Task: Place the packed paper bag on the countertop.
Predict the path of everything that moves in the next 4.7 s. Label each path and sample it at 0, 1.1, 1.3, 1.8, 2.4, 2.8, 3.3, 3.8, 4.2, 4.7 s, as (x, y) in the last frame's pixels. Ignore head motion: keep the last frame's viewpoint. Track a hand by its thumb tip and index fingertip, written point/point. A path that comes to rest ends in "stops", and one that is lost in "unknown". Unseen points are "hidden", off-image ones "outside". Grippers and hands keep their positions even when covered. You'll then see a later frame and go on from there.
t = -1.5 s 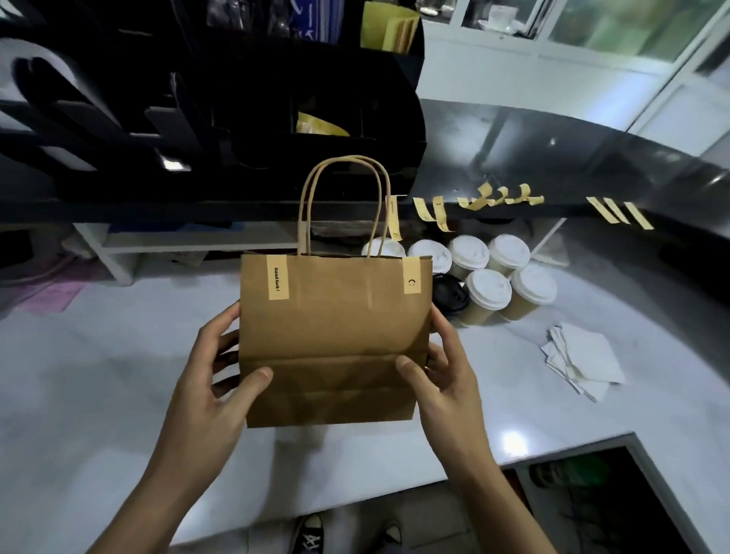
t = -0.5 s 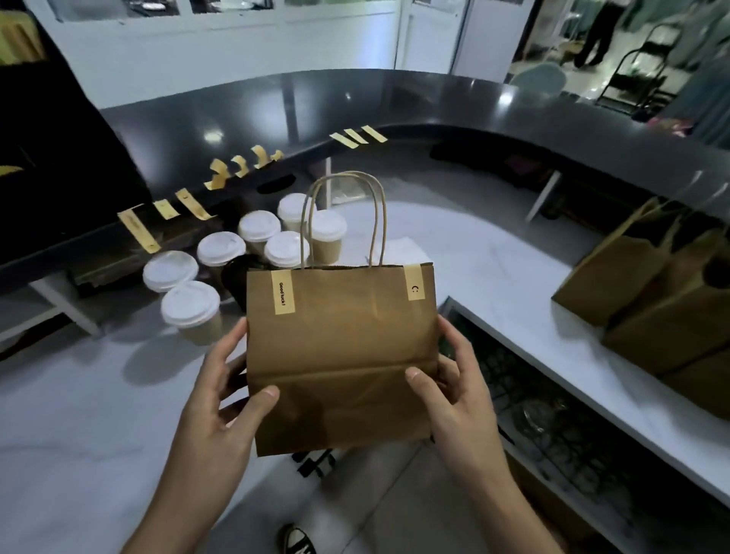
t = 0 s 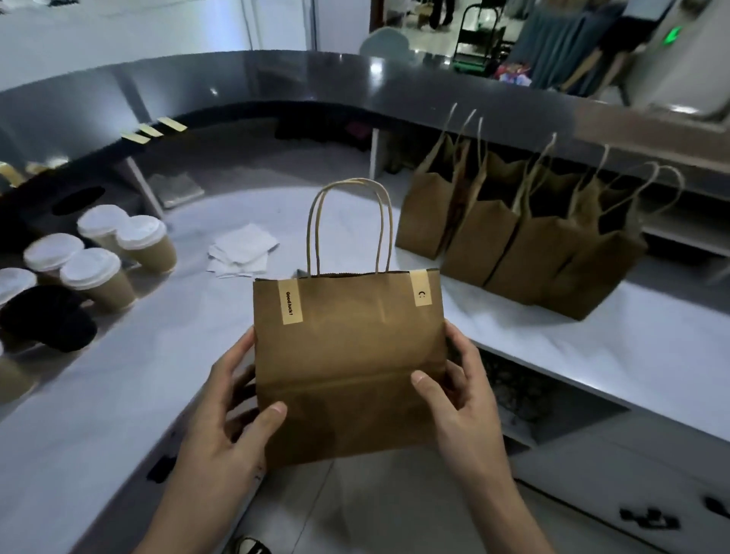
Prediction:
sealed brown paper bag with labels: (349, 366) (673, 381) (702, 352) outside outside outside outside outside outside outside
left hand: (281, 403)/(255, 330) (648, 336)/(665, 279) (681, 296)/(691, 242) outside outside outside outside outside outside outside
right hand: (415, 372)/(442, 323) outside outside outside outside outside outside outside outside outside

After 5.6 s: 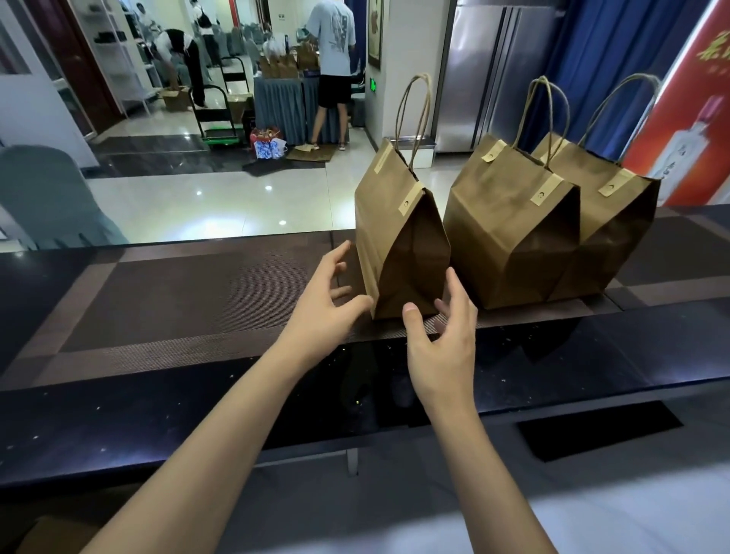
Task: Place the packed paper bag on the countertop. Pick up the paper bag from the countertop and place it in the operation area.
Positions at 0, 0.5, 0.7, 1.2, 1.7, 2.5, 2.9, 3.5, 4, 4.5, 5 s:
left hand: (371, 297)/(347, 239) (230, 389)/(206, 315) (118, 469)/(86, 380) outside outside outside outside outside outside unknown
right hand: (410, 304)/(451, 267) (308, 352)/(349, 296) (227, 395)/(273, 326) outside/(19, 502) outside outside outside outside outside outside unknown

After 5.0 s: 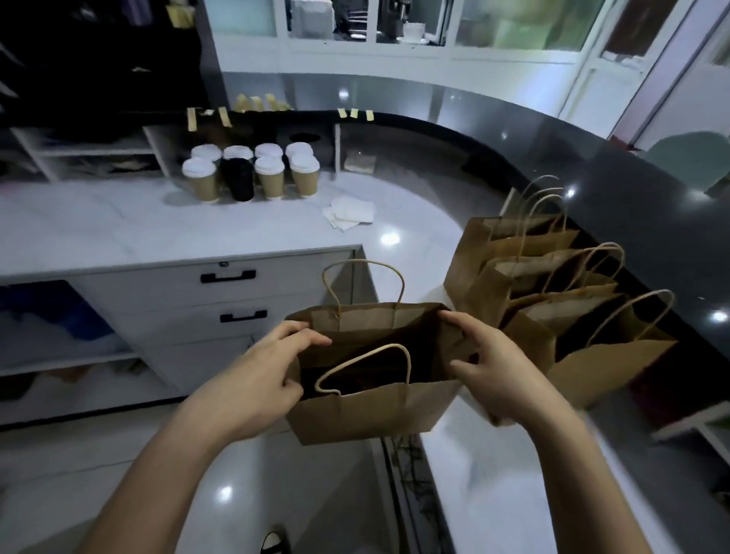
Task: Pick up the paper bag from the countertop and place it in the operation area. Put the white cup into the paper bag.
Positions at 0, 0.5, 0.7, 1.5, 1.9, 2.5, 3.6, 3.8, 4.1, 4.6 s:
open brown paper bag: (372, 375) (255, 304) (212, 289) (154, 228) (157, 208) (136, 186) (102, 165) (102, 162) (97, 157) (96, 156)
left hand: (299, 378)/(336, 335) (169, 308)/(199, 264) (128, 293)/(151, 242) (87, 232)/(94, 193) (100, 205)/(100, 176) (90, 181)/(84, 157) (60, 144)/(72, 137) stops
right hand: (450, 358)/(440, 304) (317, 284)/(301, 241) (276, 264)/(259, 226) (204, 196)/(185, 170) (202, 179)/(182, 158) (175, 167)/(162, 145) (135, 151)/(138, 139) (133, 143)/(133, 133) (161, 137)/(178, 130) (177, 165)/(203, 156)

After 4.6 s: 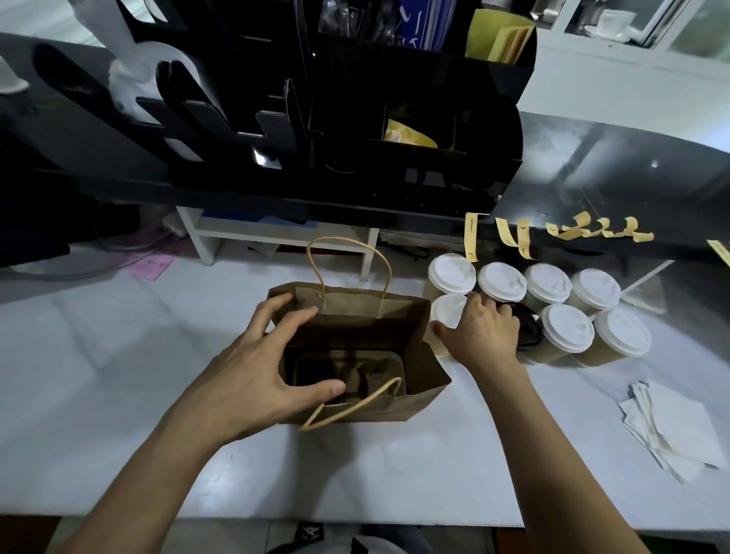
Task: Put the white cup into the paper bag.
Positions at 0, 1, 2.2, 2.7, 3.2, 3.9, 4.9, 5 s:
open brown paper bag: (357, 356) (355, 357) (345, 359) (347, 358) (351, 357) (348, 358) (371, 349) (373, 347)
paper cup with white lid: (448, 321) (460, 272) (352, 337) (324, 361) (319, 365) (320, 364) (335, 353) (335, 353)
left hand: (340, 392)/(317, 303) (343, 389)/(309, 280) (344, 403)/(305, 282) (341, 405)/(305, 284) (343, 405)/(307, 284) (342, 404)/(304, 285) (363, 388)/(325, 276) (364, 385)/(324, 274)
right hand: (433, 319)/(473, 302) (441, 273)/(487, 235) (349, 374)/(333, 293) (330, 390)/(308, 325) (324, 384)/(304, 331) (324, 381)/(312, 330) (461, 298)/(457, 298) (461, 299)/(459, 293)

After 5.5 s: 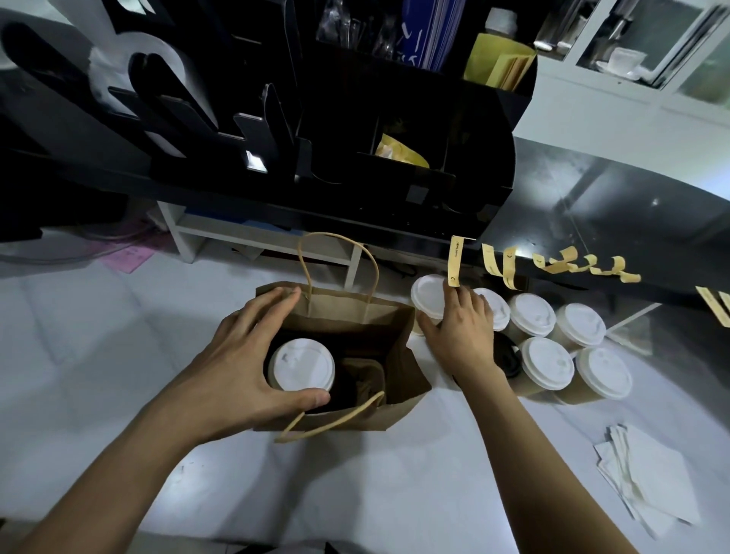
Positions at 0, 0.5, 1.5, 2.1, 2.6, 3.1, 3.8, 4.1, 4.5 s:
open brown paper bag: (340, 361) (338, 358) (320, 369) (310, 373) stops
paper cup with white lid: (430, 300) (427, 306) (452, 281) (348, 344) (367, 360) (360, 367) (364, 370) stops
left hand: (325, 406)/(299, 284) (321, 411)/(300, 288) (314, 415)/(296, 292) (311, 418)/(292, 294) stops
right hand: (420, 306)/(449, 281) (410, 307)/(448, 277) (453, 286)/(512, 237) (334, 358)/(372, 303) (352, 389)/(373, 322) (357, 393)/(366, 329) (367, 378)/(368, 324) (378, 366)/(374, 330) (377, 374)/(373, 341)

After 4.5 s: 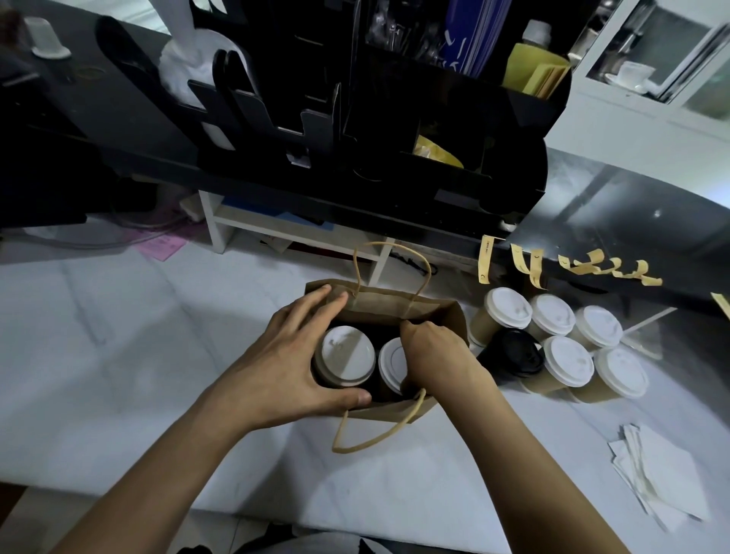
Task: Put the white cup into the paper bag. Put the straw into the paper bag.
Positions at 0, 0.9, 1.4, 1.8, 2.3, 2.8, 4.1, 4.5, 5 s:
left hand: (369, 402)/(347, 287) (353, 333)/(353, 287) (359, 281)/(369, 247) (386, 251)/(398, 210) (434, 154)/(447, 126) (474, 34)/(481, 20) (446, 9)/(443, 2) outside outside
right hand: (411, 364)/(406, 333) (437, 319)/(430, 304) (459, 283)/(451, 259) (476, 249)/(466, 224) (491, 164)/(487, 154) (485, 66)/(481, 63) (480, 77)/(475, 74) (465, 63)/(460, 61) (463, 60)/(460, 52)

